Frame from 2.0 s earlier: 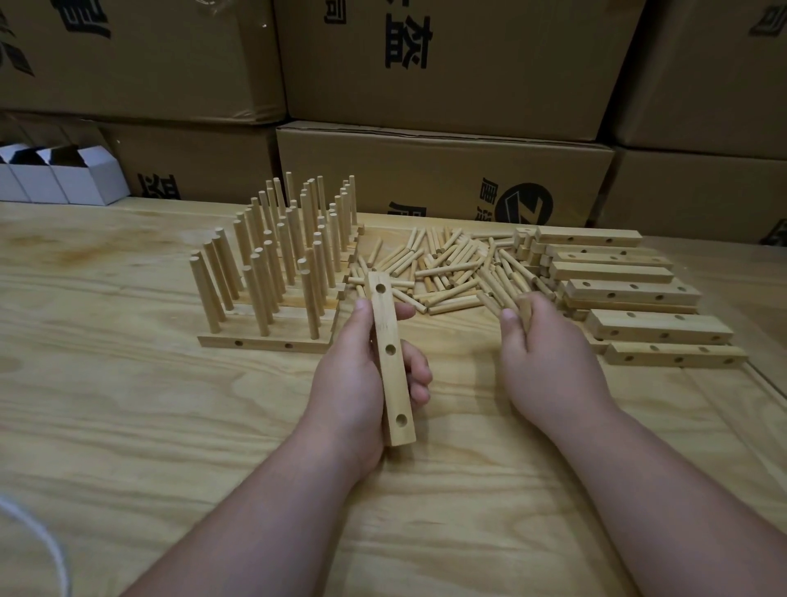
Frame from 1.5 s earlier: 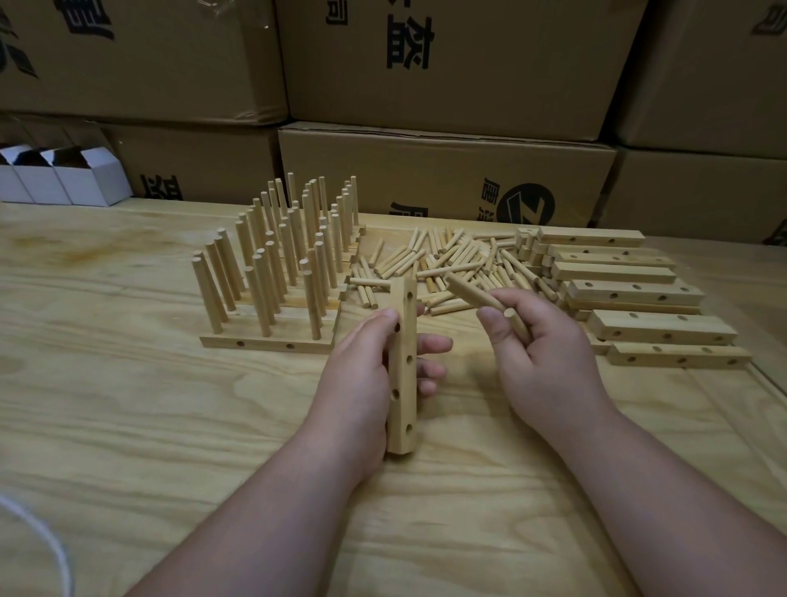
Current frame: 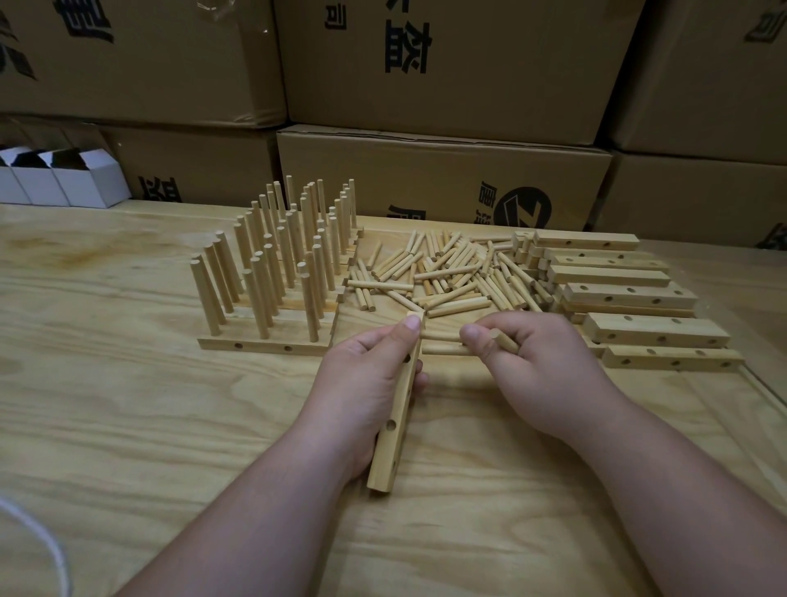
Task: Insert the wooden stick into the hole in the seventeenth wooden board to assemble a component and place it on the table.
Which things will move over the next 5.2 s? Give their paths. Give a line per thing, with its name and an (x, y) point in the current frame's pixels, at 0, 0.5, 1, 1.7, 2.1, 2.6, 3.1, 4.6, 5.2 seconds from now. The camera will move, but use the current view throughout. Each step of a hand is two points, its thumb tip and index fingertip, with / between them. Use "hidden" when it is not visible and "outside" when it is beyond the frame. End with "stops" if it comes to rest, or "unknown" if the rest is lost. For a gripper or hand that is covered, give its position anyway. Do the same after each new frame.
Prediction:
wooden board with holes: (396, 404) (396, 404) (388, 408) (390, 407) (392, 408) (396, 397) (385, 346) (392, 363) (393, 364)
wooden stick: (453, 336) (453, 338) (441, 333) (441, 335) (442, 337) (446, 326) (405, 256) (433, 277) (437, 281)
wooden stick: hidden hidden hidden hidden hidden hidden (469, 290) (429, 351) (436, 350)
wooden stick: (504, 341) (502, 321) (487, 341) (486, 334) (487, 334) (495, 324) (529, 288) (454, 342) (464, 335)
left hand: (423, 314)/(425, 332) (424, 317)/(428, 329) (415, 311)/(421, 342) (417, 311)/(423, 345) (421, 313)/(424, 352) (399, 302)/(437, 332) (361, 299)/(408, 315) (372, 305)/(414, 346) (378, 307)/(415, 346)
right hand: (459, 332)/(461, 358) (459, 316)/(477, 361) (452, 328)/(467, 360) (449, 328)/(473, 363) (450, 328)/(473, 363) (455, 314)/(464, 348) (477, 287)/(467, 284) (415, 347)/(423, 379) (415, 343)/(412, 355)

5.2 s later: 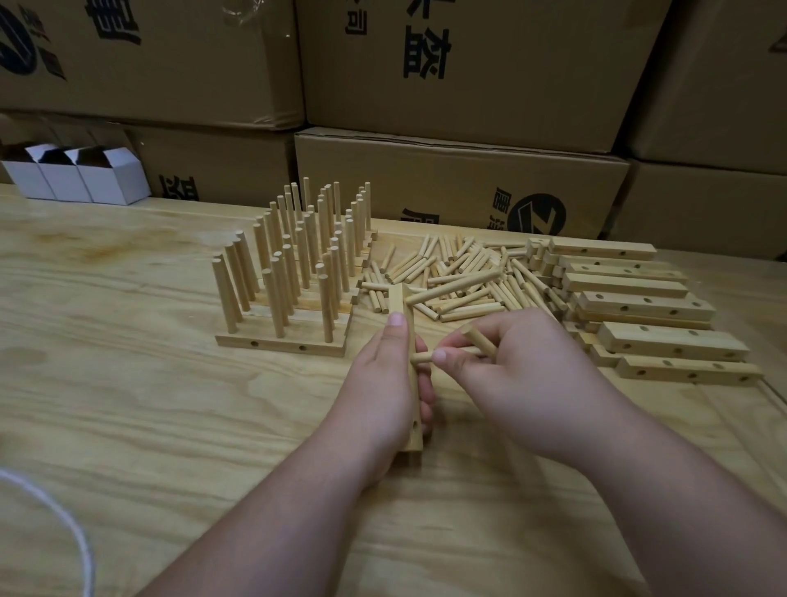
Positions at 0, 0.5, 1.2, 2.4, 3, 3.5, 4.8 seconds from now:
wooden board with holes: (407, 367) (410, 367) (414, 358) (385, 330) (396, 333) (400, 337) (391, 331)
wooden stick: (454, 286) (456, 289) (463, 281) (400, 236) (426, 245) (434, 252) (426, 249)
wooden stick: (453, 354) (456, 355) (466, 346) (422, 291) (441, 307) (451, 314) (443, 311)
wooden stick: (481, 341) (484, 342) (507, 334) (453, 363) (452, 379) (455, 382) (449, 380)
left hand: (394, 310)/(430, 350) (396, 311)/(428, 352) (390, 302)/(444, 343) (360, 297)/(409, 328) (375, 293)/(417, 332) (382, 299)/(426, 347) (366, 301)/(409, 342)
right hand: (432, 347)/(428, 359) (435, 347)/(436, 362) (446, 339)/(446, 337) (428, 371)/(429, 359) (419, 384)/(426, 395) (428, 386)/(432, 401) (420, 381)/(426, 399)

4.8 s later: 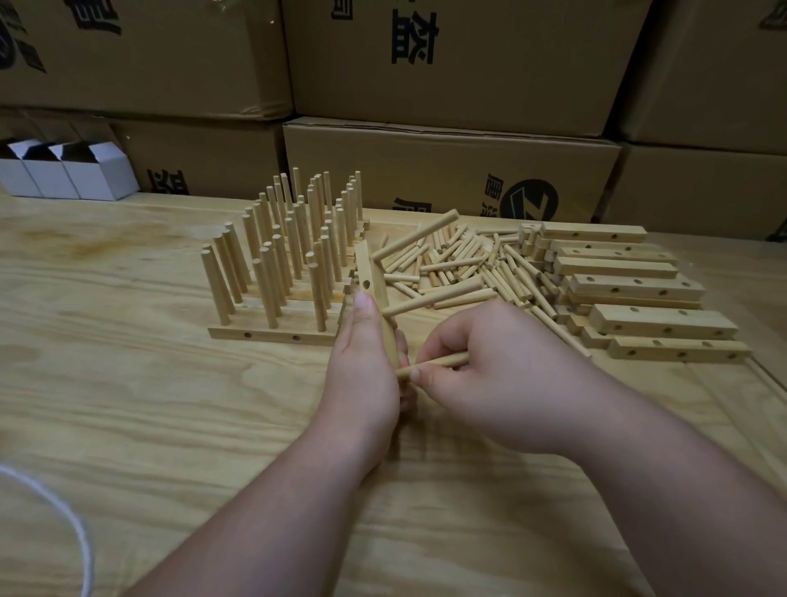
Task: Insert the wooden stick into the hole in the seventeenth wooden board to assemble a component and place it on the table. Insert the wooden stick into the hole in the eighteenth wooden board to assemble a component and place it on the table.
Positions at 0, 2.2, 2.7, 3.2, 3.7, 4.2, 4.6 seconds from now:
wooden board with holes: (382, 318) (266, 346) stops
wooden stick: (414, 235) (213, 304) stops
wooden stick: (433, 297) (275, 303) (269, 304) stops
wooden stick: (439, 363) (328, 307) (320, 307) stops
wooden board with holes: (679, 350) (679, 350) (679, 350) (679, 350) (682, 348) (637, 354) (523, 323)
right hand: (411, 365)/(417, 383) (315, 355)/(337, 343) (365, 314)/(386, 334) (489, 359)/(483, 364) (577, 355)/(612, 332) (606, 370)/(577, 339) (510, 322)/(521, 307)

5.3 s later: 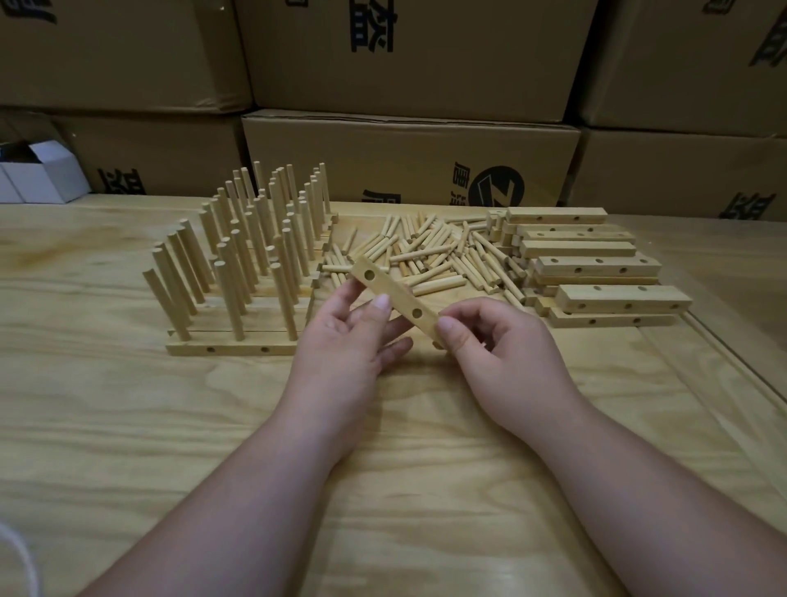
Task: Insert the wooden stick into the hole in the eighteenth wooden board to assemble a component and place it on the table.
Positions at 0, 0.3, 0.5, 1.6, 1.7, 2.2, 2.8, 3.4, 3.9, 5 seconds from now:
wooden board with holes: (408, 305) (415, 332) (417, 337) (417, 348) (418, 347) (408, 347) (390, 382) (391, 382) (389, 381) (398, 368)
left hand: (383, 296)/(374, 270) (384, 297)/(377, 275) (389, 300)/(385, 278) (393, 303)/(389, 283) (392, 302)/(390, 283) (379, 301)/(378, 283) (367, 321)/(408, 304) (375, 320)/(411, 302) (373, 320)/(407, 303) (385, 309)/(388, 287)
right hand: (439, 321)/(437, 321) (460, 331)/(474, 277) (459, 333)/(482, 289) (467, 332)/(487, 302) (467, 333)/(486, 297) (425, 322)/(431, 273) (325, 265)/(334, 237) (378, 286)/(377, 270) (387, 299)/(387, 281) (471, 271)/(455, 291)

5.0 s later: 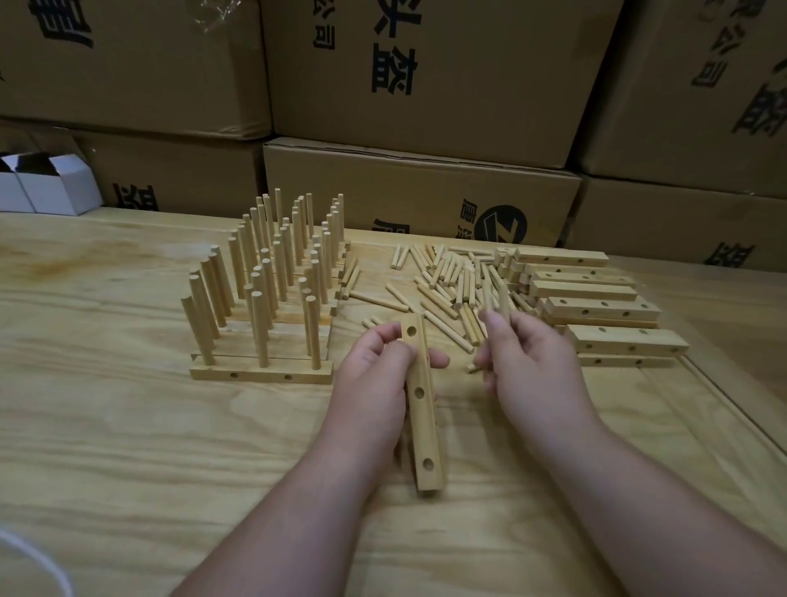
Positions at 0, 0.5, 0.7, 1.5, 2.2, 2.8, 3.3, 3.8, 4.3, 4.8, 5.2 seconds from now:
wooden board with holes: (421, 401) (437, 398) (426, 393) (398, 358) (419, 401) (418, 407) (427, 361) (394, 343) (405, 346) (414, 347) (416, 347)
wooden stick: (487, 299) (493, 320) (481, 321) (485, 318) (465, 339) (469, 340) (484, 319) (436, 274) (458, 284) (474, 298) (476, 299)
wooden stick: (504, 308) (510, 315) (496, 323) (502, 318) (503, 332) (500, 331) (529, 316) (473, 338) (459, 359) (468, 354) (469, 354)
left hand: (412, 344)/(415, 323) (449, 336)/(420, 317) (424, 327)/(426, 327) (423, 363)/(420, 321) (424, 351)/(444, 362) (425, 328)/(436, 370) (424, 341)/(455, 356) (380, 319)/(420, 320) (394, 322)/(439, 324) (407, 323)/(445, 325) (412, 321)/(446, 321)
right hand: (493, 312)/(476, 329) (498, 328)/(480, 333) (486, 342)/(482, 327) (492, 334)/(478, 342) (483, 343)/(477, 338) (480, 342)/(471, 335) (503, 318)/(499, 316) (487, 349)/(489, 382) (465, 367)/(457, 368) (464, 359)/(467, 356) (464, 358)/(466, 350)

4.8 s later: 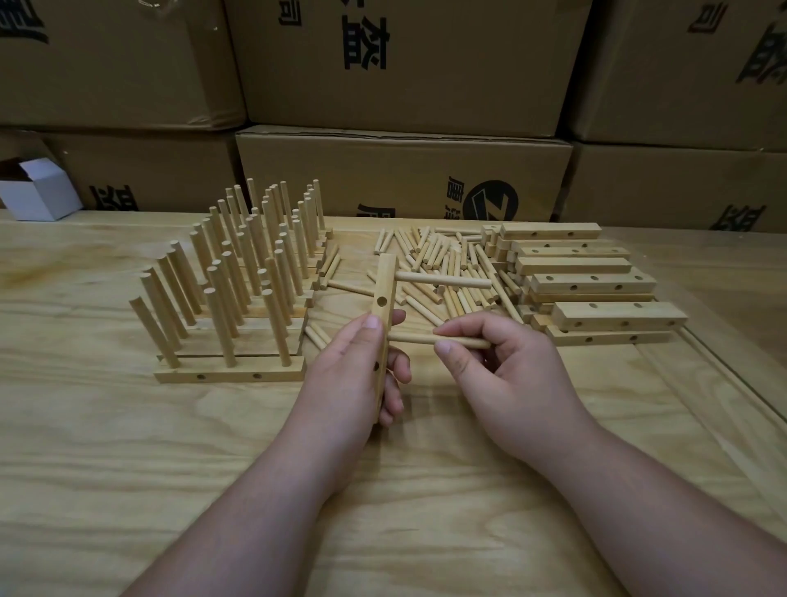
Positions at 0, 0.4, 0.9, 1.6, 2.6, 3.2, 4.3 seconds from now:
wooden board with holes: (381, 336) (384, 336) (385, 336) (377, 345) (363, 331) stops
wooden stick: (443, 279) (445, 280) (448, 278) (437, 290) (391, 243) (404, 252) (399, 248)
wooden stick: (438, 340) (439, 339) (443, 339) (432, 344) (407, 300) (417, 306) (414, 305)
wooden stick: hidden hidden hidden hidden hidden (545, 338) (435, 385)
left hand: (373, 311)/(414, 311) (377, 308)/(414, 306) (391, 314)/(414, 306) (373, 319)/(405, 323) (339, 306)/(381, 306) (352, 312)/(390, 309) (345, 306)/(387, 301)
right hand: (435, 346)/(435, 342) (436, 344)/(434, 336) (440, 339)/(438, 334) (441, 344)/(429, 339) (527, 314)/(543, 347) (543, 357)/(565, 378) (440, 400)/(448, 392)

